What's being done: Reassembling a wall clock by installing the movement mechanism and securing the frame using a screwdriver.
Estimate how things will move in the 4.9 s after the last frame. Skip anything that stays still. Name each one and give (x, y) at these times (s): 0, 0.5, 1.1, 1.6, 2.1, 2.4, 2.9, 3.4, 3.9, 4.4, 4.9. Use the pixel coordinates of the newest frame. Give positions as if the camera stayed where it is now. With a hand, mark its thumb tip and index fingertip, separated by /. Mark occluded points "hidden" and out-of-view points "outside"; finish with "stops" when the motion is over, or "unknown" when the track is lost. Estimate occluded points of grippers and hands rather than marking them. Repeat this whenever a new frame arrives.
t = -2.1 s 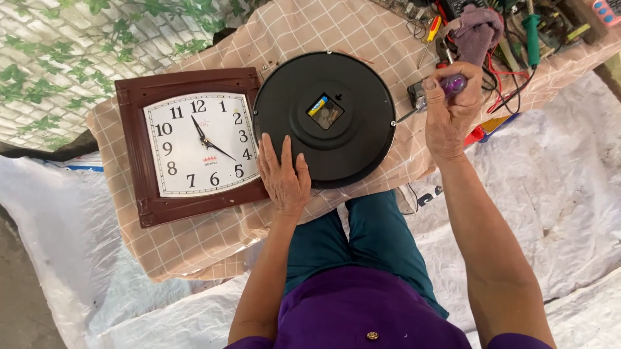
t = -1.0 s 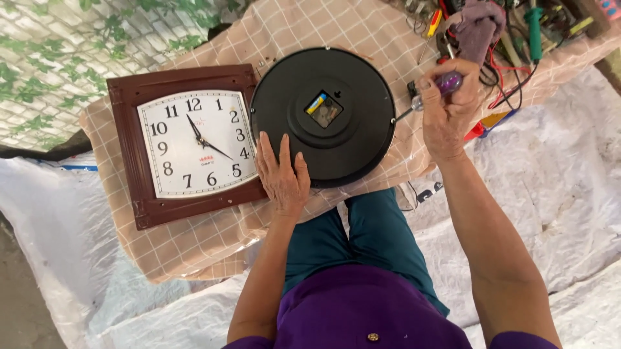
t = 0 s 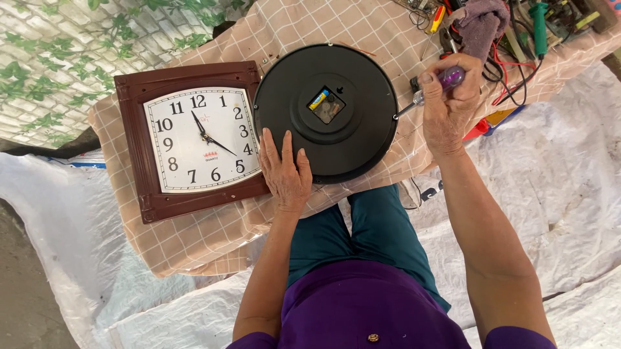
purple-handled screwdriver: (437, 86) (436, 87) (439, 88) (427, 82) (425, 75) (424, 73) (421, 75) (418, 79) (425, 81) (424, 82) (428, 87)
left hand: (300, 150)/(287, 132) (299, 150)/(287, 132) (298, 150)/(287, 132) (321, 137)/(300, 114) (420, 93)/(427, 79) (415, 92)/(412, 89) (428, 92)/(421, 86) (429, 93)/(421, 85) (430, 100)/(423, 87) (428, 100)/(420, 94) (429, 104)/(428, 79)
right hand: (429, 69)/(440, 68) (428, 70)/(439, 70) (433, 71)/(442, 70) (415, 77)/(423, 60) (418, 81)/(425, 34) (414, 69)/(435, 50) (415, 82)/(420, 46) (417, 86)/(410, 61) (422, 86)/(419, 66) (418, 87)/(425, 64) (435, 86)/(429, 70)

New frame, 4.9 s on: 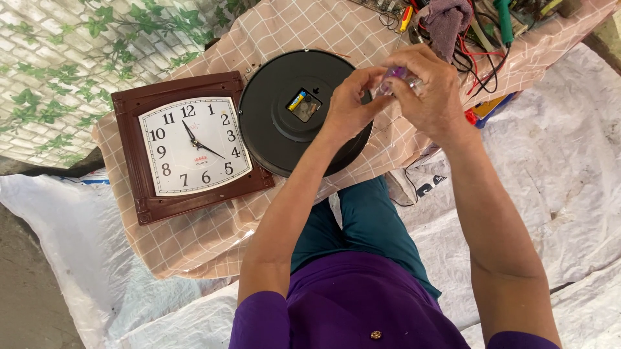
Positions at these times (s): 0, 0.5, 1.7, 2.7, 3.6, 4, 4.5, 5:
purple-handled screwdriver: (389, 80) (384, 78) (384, 68) (386, 72) (382, 80) (384, 80) stops
left hand: (394, 96)/(391, 73) (387, 95)/(391, 75) (391, 87)/(383, 82) (386, 94)/(388, 70) (387, 96)/(392, 85) (391, 97)/(391, 77) (394, 96)/(399, 86) (392, 96)/(387, 87)
right hand: (392, 77)/(384, 63) (391, 81)/(375, 60) (380, 75)/(384, 51) (395, 72)/(377, 48) (391, 84)/(370, 61) (393, 81)/(378, 62) stops

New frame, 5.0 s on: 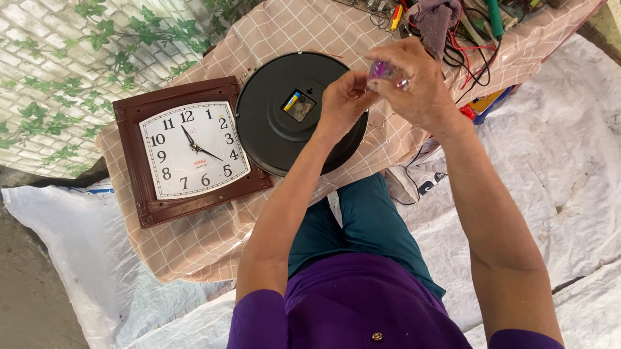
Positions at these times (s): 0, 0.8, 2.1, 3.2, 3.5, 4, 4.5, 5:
right hand: (375, 81)/(366, 58) (380, 84)/(365, 53) (376, 85)/(373, 55) (389, 80)/(380, 49) (365, 83)/(368, 56) (372, 85)/(368, 55) (376, 85)/(372, 57) (374, 84)/(375, 54)

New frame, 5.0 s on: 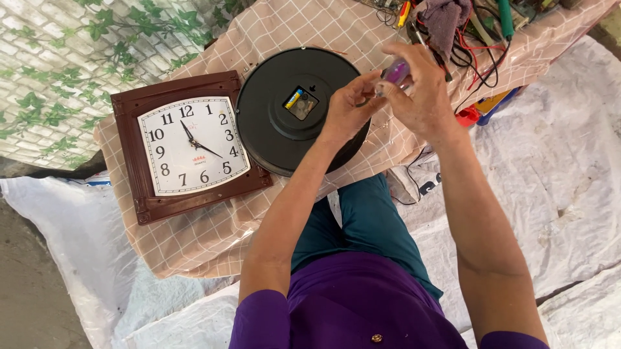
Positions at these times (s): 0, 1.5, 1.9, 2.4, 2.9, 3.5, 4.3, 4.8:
purple-handled screwdriver: (390, 78) (388, 80) (423, 102) (448, 152) (448, 164) (445, 167) (443, 169) (442, 171)
left hand: (386, 98)/(382, 72) (363, 105)/(366, 105) (371, 107)/(364, 113) (366, 108)/(366, 111) (367, 107)/(364, 113) (366, 107)/(363, 111) (370, 106)/(368, 105) (367, 109)/(368, 104)
right hand: (380, 82)/(383, 50) (387, 85)/(379, 57) (425, 104)/(429, 76) (445, 155)/(460, 134) (445, 164)/(461, 146) (443, 167)/(458, 149) (441, 170)/(457, 153) (440, 171)/(455, 155)

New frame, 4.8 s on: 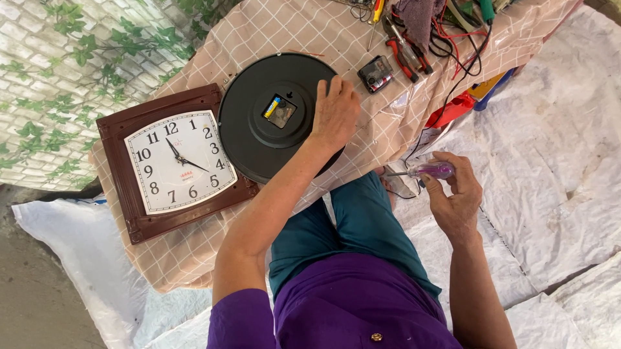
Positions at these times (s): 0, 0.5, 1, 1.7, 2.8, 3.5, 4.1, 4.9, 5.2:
purple-handled screwdriver: (424, 172) (424, 172) (423, 171) (422, 172) (422, 176) (422, 178) (422, 178) (430, 183) (431, 185)
left hand: (347, 111)/(348, 107) (346, 112)/(348, 107) (346, 114)/(348, 108) (346, 114)/(348, 108) (348, 110)/(350, 102) (352, 116)/(347, 114) (350, 110)/(348, 110) (223, 81)/(229, 90) (222, 83)/(228, 86)
right hand: (422, 172)/(436, 155) (421, 172)/(435, 155) (421, 172)/(433, 155) (420, 173)/(433, 157) (420, 177)/(432, 161) (419, 178)/(432, 164) (419, 179)/(431, 165) (430, 185)/(441, 170) (430, 187)/(442, 170)

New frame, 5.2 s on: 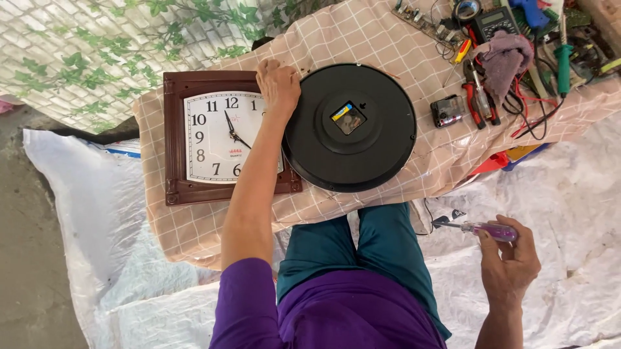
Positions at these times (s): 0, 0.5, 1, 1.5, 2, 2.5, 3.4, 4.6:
purple-handled screwdriver: (483, 230) (458, 168) (288, 106) (275, 103) (275, 103) (273, 103) (282, 102) (292, 88)
left hand: (292, 73)/(296, 78) (267, 112)/(268, 102) (281, 118)/(284, 110) (280, 119)/(284, 110) (277, 123)/(286, 111) (277, 121)/(285, 110) (287, 115)/(293, 109) (295, 101)/(298, 80)
right hand: (482, 231)/(499, 219) (465, 161)/(482, 157) (289, 107)/(290, 86) (274, 102)/(276, 83) (275, 105)/(275, 88) (273, 104)/(273, 88) (276, 109)/(273, 85) (288, 97)/(279, 77)

